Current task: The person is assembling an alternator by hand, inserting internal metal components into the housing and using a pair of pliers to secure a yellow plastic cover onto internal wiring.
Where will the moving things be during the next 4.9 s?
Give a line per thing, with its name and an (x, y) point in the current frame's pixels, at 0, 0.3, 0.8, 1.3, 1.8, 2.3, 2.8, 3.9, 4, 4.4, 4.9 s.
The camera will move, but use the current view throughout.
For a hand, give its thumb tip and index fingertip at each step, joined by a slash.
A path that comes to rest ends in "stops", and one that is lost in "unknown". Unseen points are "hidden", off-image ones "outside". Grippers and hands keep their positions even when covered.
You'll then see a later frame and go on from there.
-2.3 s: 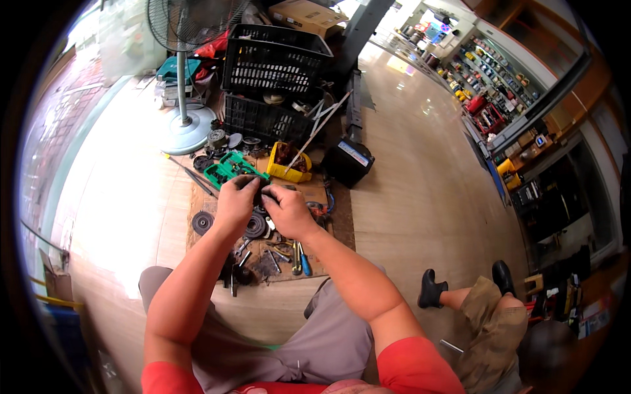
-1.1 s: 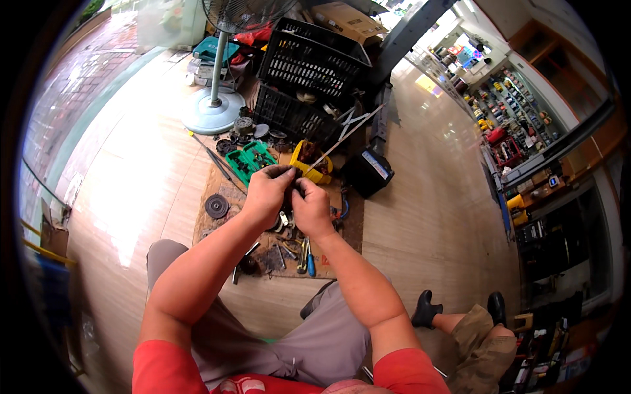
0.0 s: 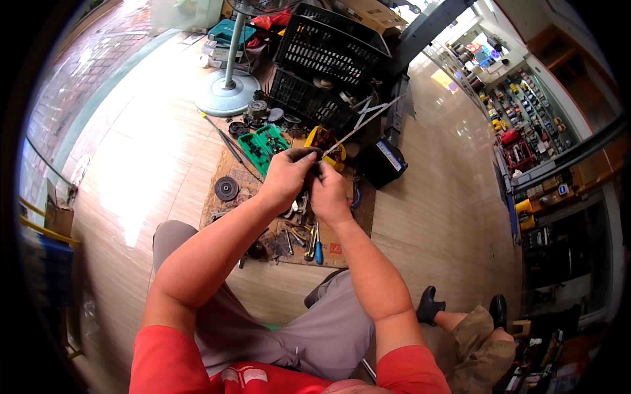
small dark metal component: (317, 164) (317, 163) (311, 166) (316, 167) (303, 166) (297, 165) (315, 176) (310, 168) stops
left hand: (315, 155)/(317, 153) (313, 152)/(316, 152) (310, 150)/(313, 150) (314, 156)/(315, 155) (298, 136)/(301, 134) (293, 133)/(299, 134) (316, 165)/(317, 171) (308, 159)/(308, 161) (309, 158)/(311, 160) (314, 160)/(317, 160) (315, 160)/(317, 158)
right hand: (307, 171)/(307, 168) (310, 170)/(309, 167) (304, 174)/(304, 170) (308, 172)/(307, 168) (305, 172)/(304, 173) (298, 174)/(294, 168) (313, 186)/(313, 180) (313, 173)/(313, 169) (312, 174)/(312, 171) stops

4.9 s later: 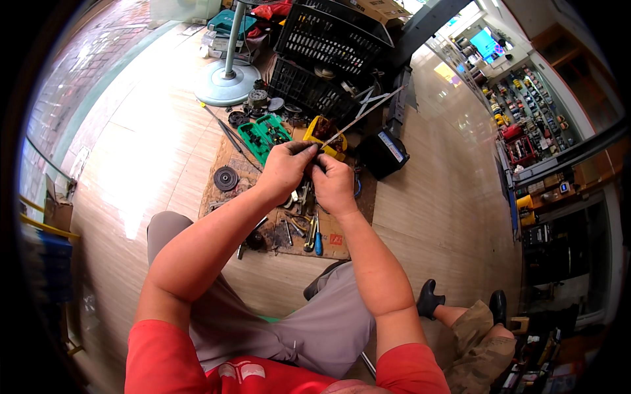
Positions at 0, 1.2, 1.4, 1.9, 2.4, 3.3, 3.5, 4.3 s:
small dark metal component: (314, 158) (314, 156) (311, 157) (312, 156) (301, 158) (299, 165) (299, 164) (304, 159)
left hand: (315, 148)/(317, 147) (312, 146)/(314, 146) (312, 143)/(313, 142) (308, 142)/(311, 141) (299, 131)/(305, 132) (302, 130)/(308, 132) (301, 130)/(309, 131) (303, 130)/(315, 134)
right hand: (311, 164)/(309, 163) (311, 164)/(315, 159) (310, 165)/(315, 161) (308, 160)/(315, 161) (302, 164)/(302, 160) (298, 171)/(298, 161) (300, 171)/(299, 160) (306, 164)/(304, 151)

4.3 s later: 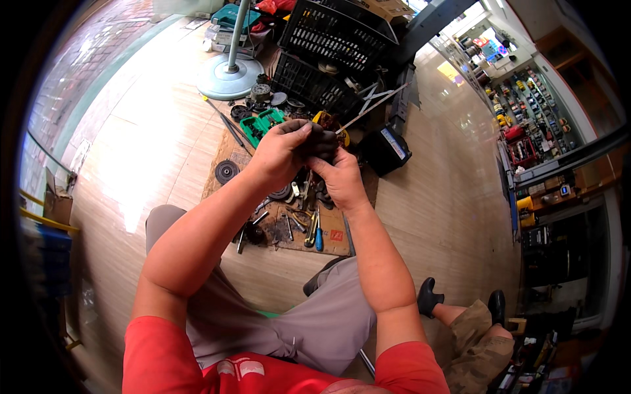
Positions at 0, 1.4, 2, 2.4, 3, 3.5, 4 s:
left hand: (308, 124)/(320, 128) (309, 168)/(305, 168) (309, 165)/(304, 165) (313, 159)/(309, 157) (308, 138)/(309, 142) (309, 136)/(313, 136) (302, 123)/(309, 122)
right hand: (309, 158)/(308, 146) (317, 166)/(319, 163) (321, 156)/(324, 156) (323, 154)/(326, 155) (311, 162)/(312, 160) (305, 164)/(309, 161) (304, 164)/(304, 162)

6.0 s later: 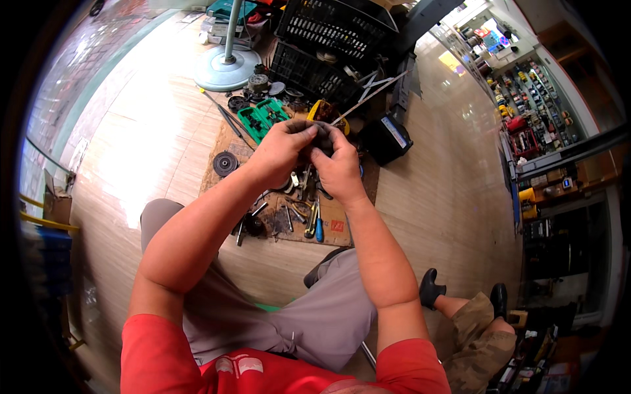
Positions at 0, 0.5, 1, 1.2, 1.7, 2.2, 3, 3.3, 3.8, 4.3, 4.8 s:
small dark metal component: (313, 143) (305, 147) (297, 148) (299, 151) (303, 155) (313, 154) (310, 150) (309, 145) (309, 142) (306, 149) (297, 155)
left hand: (316, 128)/(325, 132) (304, 117)/(313, 120) (296, 107)/(303, 111) (298, 108)/(305, 113) (309, 122)/(316, 128) (313, 162)/(306, 161) (304, 158)/(302, 157) (303, 150)/(302, 149) (306, 135)/(306, 136) (305, 126)/(306, 124) (304, 118)/(310, 120)
right hand: (309, 148)/(313, 127) (305, 152)/(307, 128) (300, 155)/(297, 142) (305, 160)/(301, 150) (305, 166)/(302, 158) (319, 160)/(318, 154) (316, 153)/(319, 148) (315, 149)/(316, 147) (313, 148)/(313, 143) (307, 155)/(308, 151) (302, 166)/(302, 159)

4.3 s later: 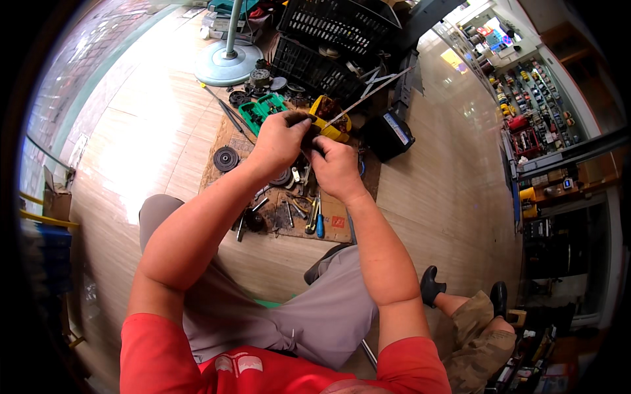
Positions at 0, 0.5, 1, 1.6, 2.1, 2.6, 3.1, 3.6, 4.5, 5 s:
small dark metal component: (308, 144) (299, 149) (324, 131) (322, 132) (322, 134) (319, 131) (309, 144) (302, 139) (300, 149) (317, 152)
left hand: (308, 121)/(309, 119) (307, 113)/(313, 114) (321, 125)/(325, 128) (323, 140)/(326, 135) (323, 144)/(327, 138) (321, 138)/(325, 137) (314, 121)/(320, 116) (295, 101)/(303, 99) (298, 105)/(306, 107) (319, 135)/(322, 141)
right hand: (309, 150)/(310, 146) (304, 161)/(304, 154) (328, 135)/(318, 126) (323, 135)/(316, 130) (324, 135)/(318, 134) (321, 134)/(315, 131) (305, 149)/(302, 137) (304, 143)/(300, 138) (303, 157)/(298, 149) (310, 163)/(311, 159)

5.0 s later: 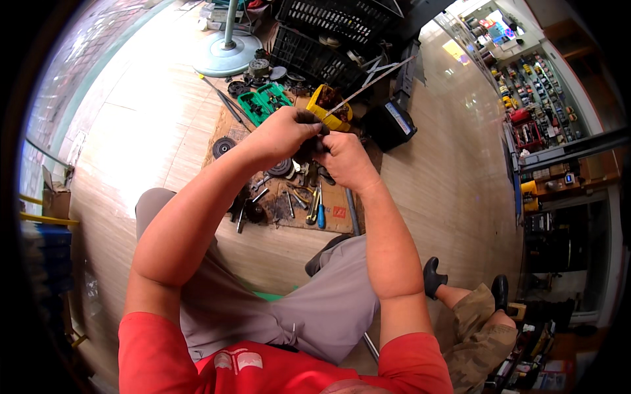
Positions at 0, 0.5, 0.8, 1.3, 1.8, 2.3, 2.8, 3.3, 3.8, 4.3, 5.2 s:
small dark metal component: (318, 141) (322, 139) (322, 143) (315, 141) (314, 131) (312, 127) (305, 134) (299, 136) (297, 136) (300, 128) (297, 140)
left hand: (320, 124)/(323, 129) (318, 133)/(315, 138) (318, 149)/(315, 148) (314, 151)/(307, 154) (308, 131)/(305, 132) (308, 118)/(306, 119) (305, 106)/(306, 106) (297, 95)/(307, 97) (299, 93)/(306, 97) (285, 86)/(294, 89) (305, 101)/(312, 106)
right hand: (311, 153)/(312, 148) (319, 148)/(320, 143) (322, 148)/(319, 142) (321, 144)/(322, 138) (320, 134)/(322, 130) (315, 137)/(317, 134) (305, 143)/(304, 136) (303, 146)/(302, 139) (302, 146)/(302, 143) (304, 136)/(305, 132) (302, 149)/(298, 142)

